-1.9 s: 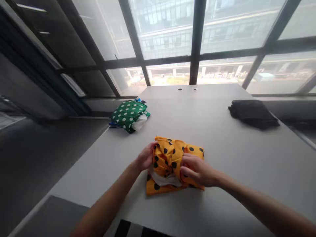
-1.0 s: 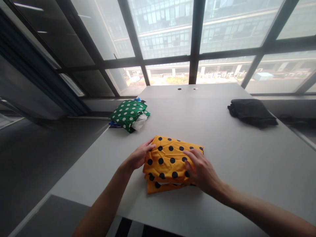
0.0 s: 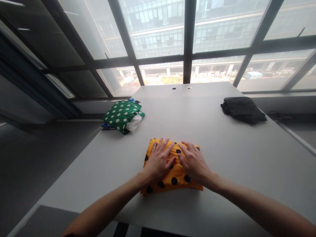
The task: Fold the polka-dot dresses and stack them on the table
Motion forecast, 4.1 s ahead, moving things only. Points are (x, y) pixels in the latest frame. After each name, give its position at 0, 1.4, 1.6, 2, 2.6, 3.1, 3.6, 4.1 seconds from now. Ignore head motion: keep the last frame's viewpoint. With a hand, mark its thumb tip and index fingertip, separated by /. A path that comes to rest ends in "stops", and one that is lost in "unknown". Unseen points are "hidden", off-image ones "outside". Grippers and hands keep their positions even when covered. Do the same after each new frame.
yellow dress with black polka dots: (173, 167) (189, 143) (191, 143) (190, 143) (187, 139) (184, 136) (185, 132) (190, 140)
left hand: (175, 158)/(175, 145) (187, 133)/(186, 124) (193, 142)/(192, 133) (191, 140)/(190, 132) (199, 152)/(203, 141) (195, 146)/(201, 134) (187, 132)/(194, 122) (184, 127)/(184, 125)
right hand: (180, 154)/(178, 145) (205, 133)/(199, 128) (199, 136)/(200, 129) (206, 133)/(205, 129) (213, 128)/(210, 129) (208, 130)/(204, 132) (206, 132)/(205, 128) (205, 133)/(199, 132)

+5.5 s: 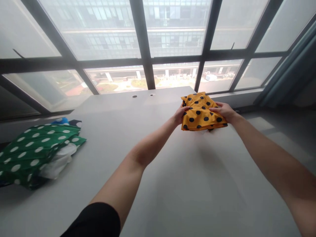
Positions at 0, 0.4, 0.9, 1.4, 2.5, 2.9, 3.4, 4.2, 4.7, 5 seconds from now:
green polka-dot dress with white collar: (39, 153) (39, 153) (39, 153) (39, 153) (39, 153) (39, 153) (46, 153) (44, 153) (54, 155) (79, 153)
right hand: (207, 110)/(208, 105) (207, 111)/(210, 109) (201, 113)/(202, 109) (186, 121)/(185, 115) (141, 158)/(142, 149) stops

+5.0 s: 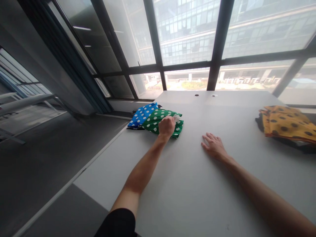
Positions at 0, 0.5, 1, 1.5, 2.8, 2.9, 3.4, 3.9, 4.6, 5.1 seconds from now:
green polka-dot dress with white collar: (163, 123) (175, 133) (180, 134) (205, 147) (201, 138) (201, 138) (200, 154) (197, 166) (190, 160) (179, 161)
left hand: (173, 118)/(172, 121) (188, 127)/(187, 129) (181, 130)/(182, 125) (217, 159)/(220, 145) (186, 124)/(186, 121) (186, 123)/(185, 120) (175, 150)/(180, 138) (203, 154)/(202, 142) (178, 127)/(175, 125) (133, 132)/(129, 128)
right hand: (203, 143)/(203, 136) (205, 141)/(202, 136) (207, 136)/(203, 134) (217, 130)/(217, 130) (221, 127)/(217, 129) (221, 125)/(217, 128) (209, 195)/(212, 202) (231, 170)/(227, 175) (216, 175)/(211, 167) (215, 169)/(211, 161)

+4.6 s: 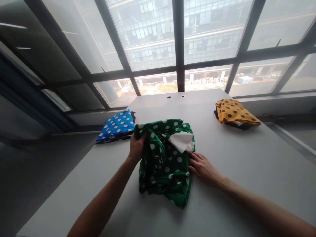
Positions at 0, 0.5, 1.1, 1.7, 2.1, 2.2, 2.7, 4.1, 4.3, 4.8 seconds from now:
green polka-dot dress with white collar: (165, 160) (157, 164) (161, 162) (169, 154) (166, 141) (166, 140) (160, 136) (177, 146) (179, 143) (184, 138)
left hand: (148, 131)/(146, 131) (102, 147)/(96, 144) (151, 159)/(150, 146) (142, 153)/(143, 142) (146, 150)/(145, 146) (147, 150)/(146, 146) (132, 146)/(132, 144) (181, 127)/(178, 122) (181, 123)/(179, 118) (180, 114)/(178, 111)
right hand: (189, 166)/(185, 161) (188, 161)/(184, 155) (167, 169)/(166, 156) (189, 148)/(182, 142) (181, 127)/(181, 122) (167, 146)/(167, 138) (178, 125)/(176, 123) (185, 123)/(184, 118) (186, 120)/(185, 115) (190, 110)/(188, 107)

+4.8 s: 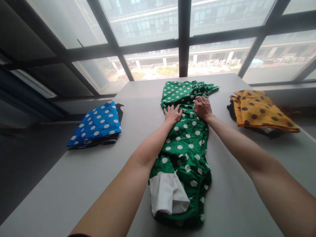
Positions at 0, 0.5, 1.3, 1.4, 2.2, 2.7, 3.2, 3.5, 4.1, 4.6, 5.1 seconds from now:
green polka-dot dress with white collar: (185, 142) (183, 139) (179, 138) (178, 139) (180, 145) (186, 151) (187, 159) (185, 171) (183, 162) (179, 161) (181, 159)
left hand: (181, 110)/(178, 105) (205, 144)/(199, 140) (129, 117)/(130, 118) (129, 124)/(128, 125) (138, 172)/(141, 171) outside (149, 174)/(160, 163) (113, 195)/(110, 200) (153, 176)/(159, 168) (123, 152)/(129, 147) (152, 155)/(154, 142)
right hand: (195, 105)/(192, 101) (212, 137)/(206, 136) (205, 146)/(201, 137) (208, 146)/(203, 137) (232, 178)/(223, 180) (274, 190)/(261, 193) (205, 232)/(190, 219) outside (214, 163)/(207, 152) (215, 159)/(210, 149) (212, 161)/(210, 146)

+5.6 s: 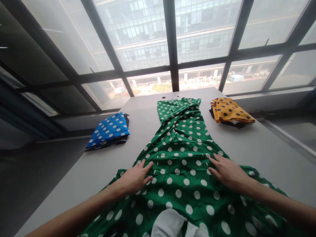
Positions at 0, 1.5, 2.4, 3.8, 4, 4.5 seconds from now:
green polka-dot dress with white collar: (180, 161) (174, 145) (174, 142) (173, 135) (172, 127) (172, 131)
right hand: (207, 165)/(205, 157) (189, 119)/(189, 114) (183, 121)/(186, 116) (179, 122)/(182, 117) (177, 115)/(181, 111) (179, 127)/(183, 121)

